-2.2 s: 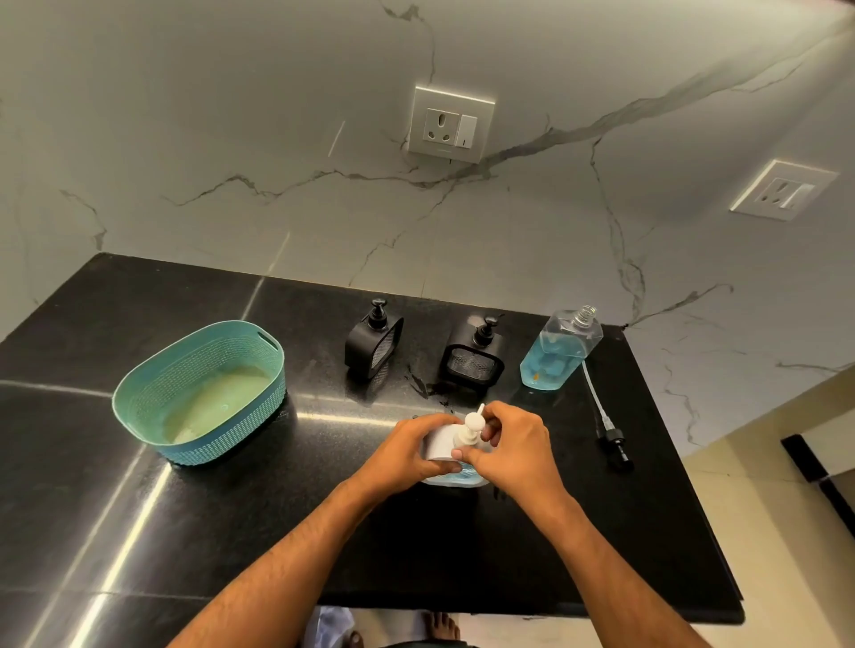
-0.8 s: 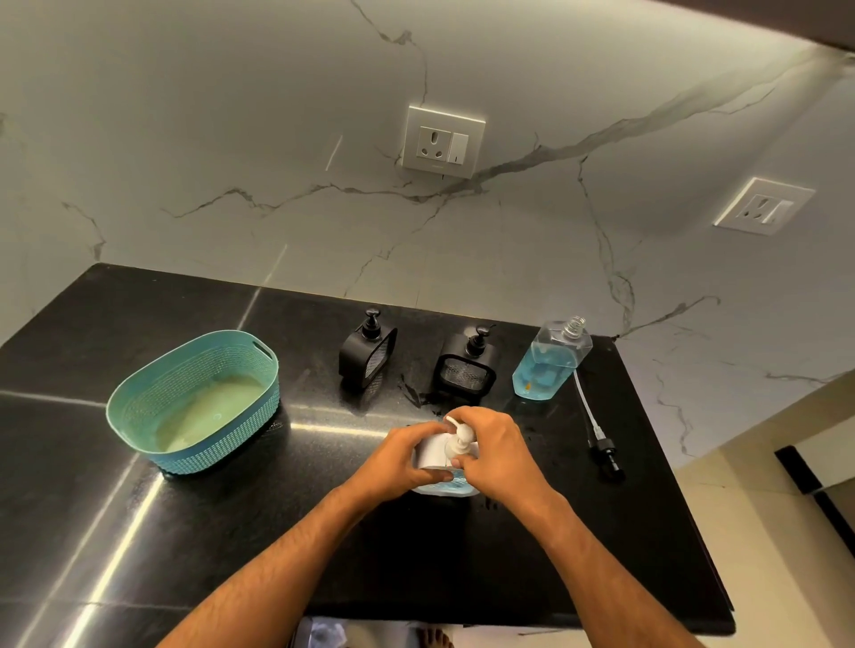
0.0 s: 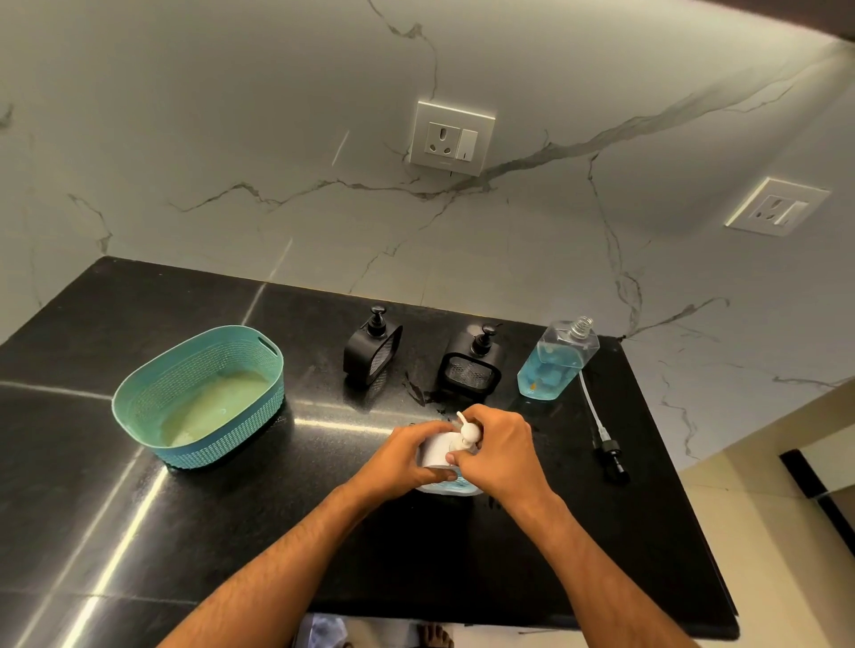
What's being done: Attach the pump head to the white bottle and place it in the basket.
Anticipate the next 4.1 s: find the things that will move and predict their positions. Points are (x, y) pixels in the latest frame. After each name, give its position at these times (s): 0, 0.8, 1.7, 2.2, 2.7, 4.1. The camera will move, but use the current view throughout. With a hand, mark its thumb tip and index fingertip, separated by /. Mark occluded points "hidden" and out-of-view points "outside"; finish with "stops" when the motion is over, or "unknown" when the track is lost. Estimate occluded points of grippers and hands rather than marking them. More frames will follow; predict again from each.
white soap dispenser bottle: (445, 461) (453, 460) (315, 362) (238, 345) (253, 367) (252, 364)
white pump head: (469, 434) (469, 434) (325, 323) (231, 307) (245, 332) (239, 327)
left hand: (457, 474)/(458, 431) (452, 478)/(447, 432) (274, 358)/(283, 312) (200, 342)/(190, 320) (216, 365)/(220, 364) (224, 360)/(206, 346)
right hand: (447, 457)/(461, 433) (459, 477)/(471, 430) (314, 389)/(331, 352) (223, 360)/(242, 340) (232, 378)/(267, 355) (259, 370)/(281, 341)

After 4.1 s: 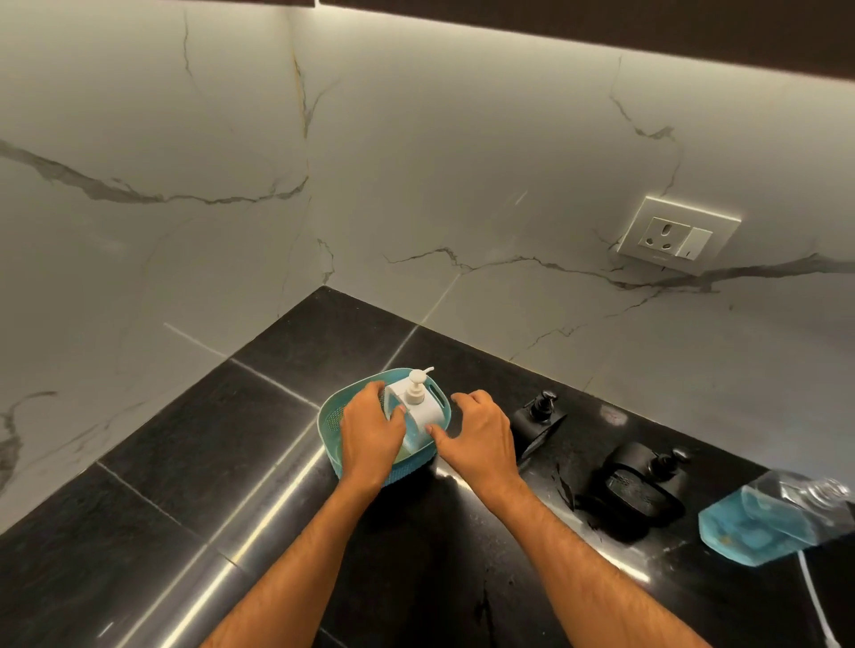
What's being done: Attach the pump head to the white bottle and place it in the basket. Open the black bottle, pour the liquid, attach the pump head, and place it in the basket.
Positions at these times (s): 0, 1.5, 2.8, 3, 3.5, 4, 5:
black soap dispenser bottle: (641, 488) (645, 485) (623, 617) (615, 620) (619, 630) (614, 621) (607, 604)
black pump head with tube: (665, 465) (657, 465) (681, 614) (671, 627) (669, 636) (695, 629) outside
left hand: (400, 408)/(388, 390) (638, 497)/(638, 460) outside/(642, 600) outside/(636, 605) outside/(639, 617) outside/(624, 597) (610, 633)/(605, 575)
right hand: (427, 426)/(450, 402) (670, 512)/(688, 474) (649, 616)/(677, 587) outside/(660, 574) outside/(654, 571) (679, 641)/(667, 599) outside

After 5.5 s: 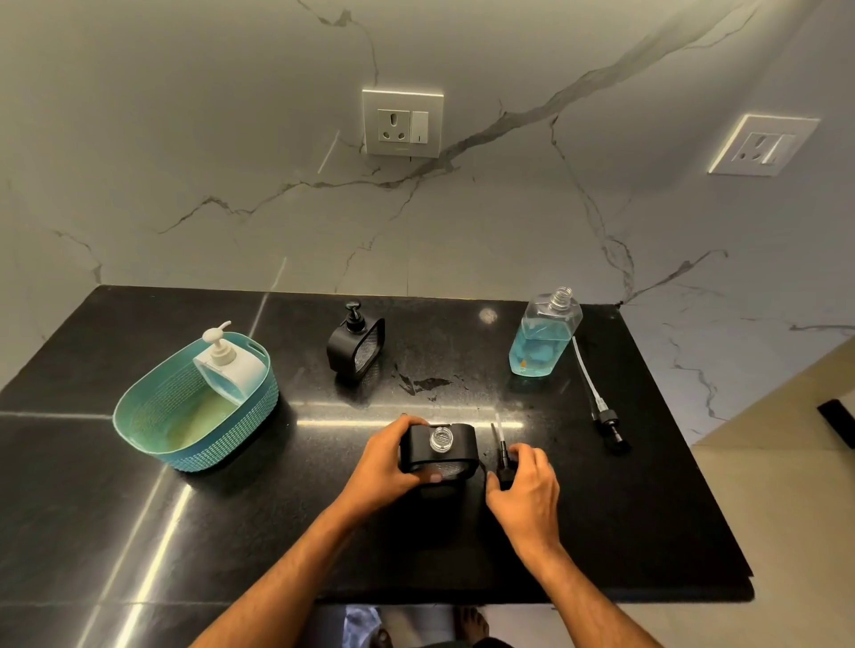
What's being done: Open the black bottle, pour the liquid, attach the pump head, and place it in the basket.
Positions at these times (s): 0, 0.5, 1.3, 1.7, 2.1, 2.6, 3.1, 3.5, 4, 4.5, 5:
black soap dispenser bottle: (440, 453) (441, 451) (436, 384) (442, 354) (441, 352) (417, 354) (393, 362) (388, 371) (389, 378) stops
clear bottle of blue liquid: (544, 334) (544, 334) (544, 334) (543, 335) (540, 341) (518, 325) (469, 332) (461, 347) (467, 351) stops
left hand: (442, 477)/(429, 430) (439, 467)/(429, 429) (447, 405)/(420, 394) (455, 372)/(432, 344) (454, 370)/(427, 342) (439, 370)/(401, 340) (416, 380)/(369, 344) (409, 392)/(363, 353) (410, 400)/(367, 357) (411, 404)/(367, 364) (412, 406)/(364, 366)
right hand: (488, 481)/(507, 456) (487, 473)/(511, 448) (548, 366)/(586, 325) (536, 357)/(552, 322) (526, 353)/(544, 331) (499, 342)/(522, 315) (465, 355)/(484, 315) (459, 378)/(472, 328) (464, 386)/(469, 334) stops

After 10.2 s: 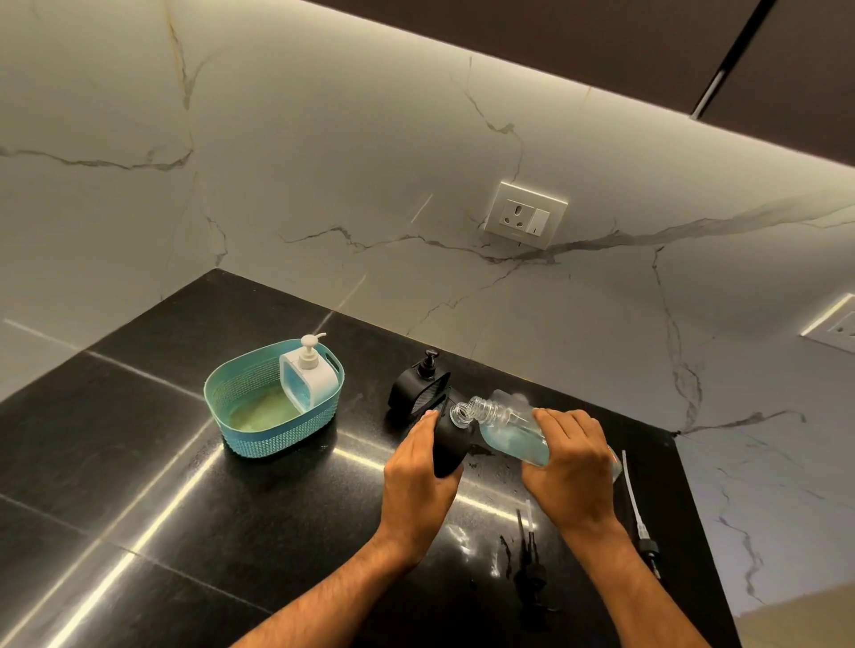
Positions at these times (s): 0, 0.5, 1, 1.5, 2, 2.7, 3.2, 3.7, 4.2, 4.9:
black soap dispenser bottle: (453, 438) (468, 431) (493, 441) (499, 452) (499, 456) (498, 460) (496, 474) (492, 490) (486, 500) (485, 501)
black pump head with tube: (532, 575) (532, 575) (532, 575) (532, 575) (532, 575) (532, 575) (532, 575) (533, 557) (555, 549) (533, 490)
clear bottle of blue liquid: (528, 433) (557, 428) (595, 436) (596, 423) stops
left hand: (468, 465)/(440, 414) (478, 450)/(465, 416) (493, 448)/(483, 416) (486, 462)/(487, 433) (490, 464)/(488, 439) (496, 472)/(488, 442) (492, 488)/(486, 456) (487, 508)/(483, 472) (475, 519)/(477, 482) (479, 518)/(479, 479)
right hand: (525, 463)/(538, 419) (539, 458)/(564, 425) (578, 456)/(595, 420) (585, 441)/(594, 409) (585, 436)/(590, 405) (585, 443)/(597, 406) (574, 496)/(595, 463) (515, 554)/(539, 547) (547, 560)/(563, 542) (529, 503)/(526, 468)

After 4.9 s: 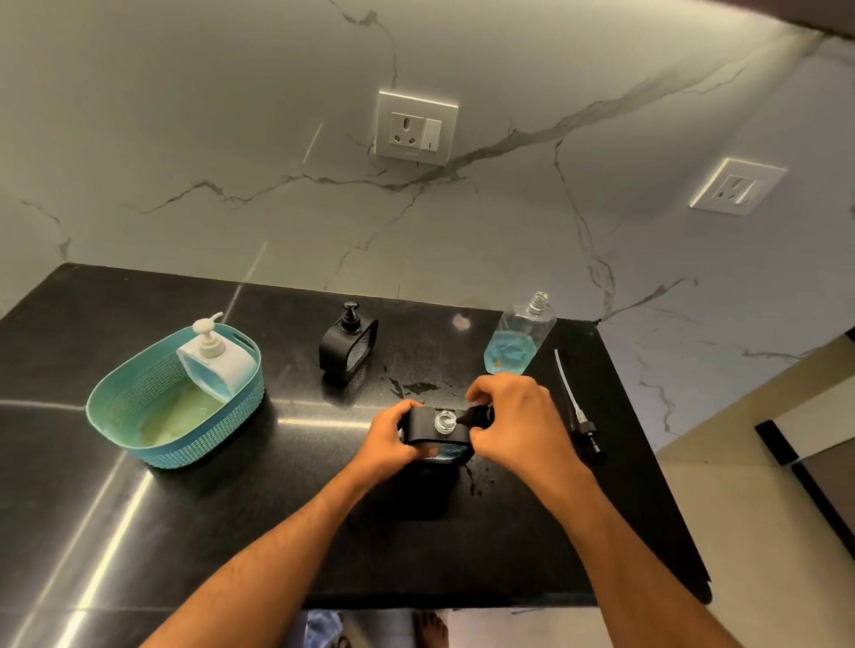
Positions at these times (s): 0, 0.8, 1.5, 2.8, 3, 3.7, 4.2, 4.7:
black soap dispenser bottle: (438, 436) (428, 432) (427, 431) (425, 431) (424, 430) (380, 418) (206, 359) (172, 371)
black pump head with tube: (478, 415) (449, 410) (452, 412) (449, 411) (449, 410) (391, 396) (221, 322) (176, 339)
left hand: (435, 453)/(428, 417) (439, 451)/(428, 418) (438, 451)/(428, 418) (440, 448)/(429, 419) (441, 446)/(429, 418) (367, 432)/(364, 393) (200, 367)/(164, 327) (190, 400)/(148, 354)
right hand: (476, 430)/(467, 398) (435, 435)/(454, 364) (433, 431)/(456, 363) (433, 426)/(455, 408) (433, 427)/(455, 413) (398, 443)/(394, 399) (218, 380)/(233, 343) (164, 388)/(182, 362)

